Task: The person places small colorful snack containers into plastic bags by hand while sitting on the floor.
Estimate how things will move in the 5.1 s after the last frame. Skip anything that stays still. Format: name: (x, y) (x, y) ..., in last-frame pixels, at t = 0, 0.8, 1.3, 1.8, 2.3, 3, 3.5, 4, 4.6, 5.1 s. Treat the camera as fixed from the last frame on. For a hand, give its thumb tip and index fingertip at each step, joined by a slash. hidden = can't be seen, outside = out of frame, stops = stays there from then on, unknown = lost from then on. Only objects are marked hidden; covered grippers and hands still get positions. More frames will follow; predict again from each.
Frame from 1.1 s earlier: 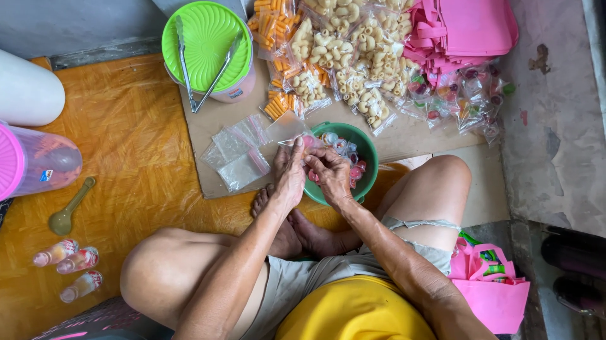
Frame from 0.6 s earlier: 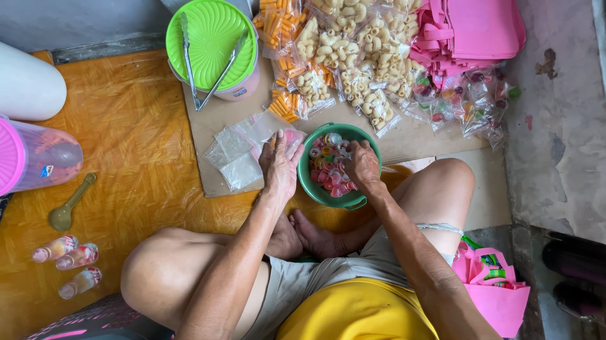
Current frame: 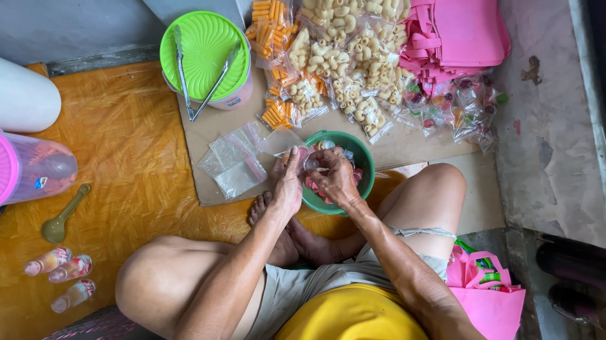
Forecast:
small clear zip bag: (286, 145) (307, 149) (330, 158) (341, 176) (348, 196) (353, 219) (354, 214) (355, 210) (357, 211) (361, 214)
pink jelly cup: (302, 153) (318, 147) (320, 149) (324, 170) (332, 195) (343, 229) (345, 226) (346, 225) (347, 224) (352, 227)
orange jelly cup: hidden hidden hidden (339, 190) (344, 204) (359, 225) (357, 220) (356, 219) (357, 218) (362, 221)
left hand: (294, 146)/(293, 150) (320, 151)/(309, 141) (348, 158)/(332, 143) (333, 176)/(338, 167) (337, 180)/(331, 181) (362, 212)/(358, 201) (350, 200)/(350, 205) (349, 199)/(348, 208) (348, 198)/(349, 204) (358, 201)/(360, 201)
right hand: (310, 173)/(311, 157) (335, 165)/(337, 161) (355, 171)/(342, 170) (351, 192)/(347, 192) (374, 200)/(358, 206) (370, 203)/(377, 191) (375, 203)/(382, 192) (377, 203)/(383, 196) (381, 201)/(388, 196) (376, 203)/(383, 196)

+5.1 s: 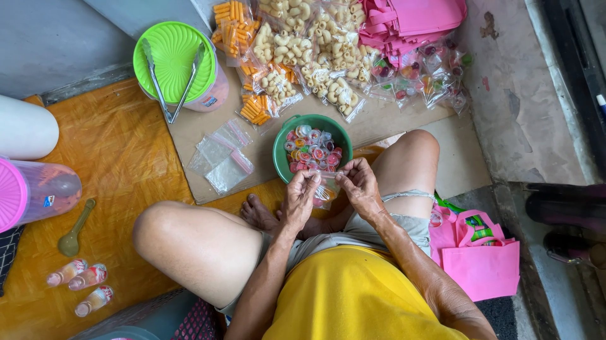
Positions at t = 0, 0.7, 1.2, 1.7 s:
left hand: (318, 175)/(322, 176) (323, 180)/(326, 180) (327, 182)/(316, 174) (320, 182)/(306, 176)

